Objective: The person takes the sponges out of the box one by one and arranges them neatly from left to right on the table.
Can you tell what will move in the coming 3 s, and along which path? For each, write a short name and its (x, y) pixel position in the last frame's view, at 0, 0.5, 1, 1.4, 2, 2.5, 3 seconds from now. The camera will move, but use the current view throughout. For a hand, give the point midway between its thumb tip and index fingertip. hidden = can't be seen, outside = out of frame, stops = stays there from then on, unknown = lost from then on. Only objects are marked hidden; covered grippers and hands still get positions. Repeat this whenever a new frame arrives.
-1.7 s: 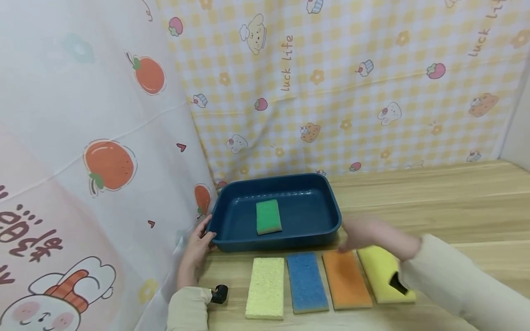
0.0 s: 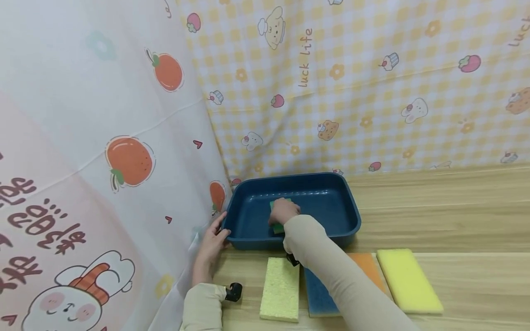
green sponge: (282, 216) (295, 212) (318, 201) (348, 206) (402, 222) (442, 248) hidden
right hand: (271, 215) (282, 212) (305, 202) (337, 206) (389, 218) (429, 240) unknown

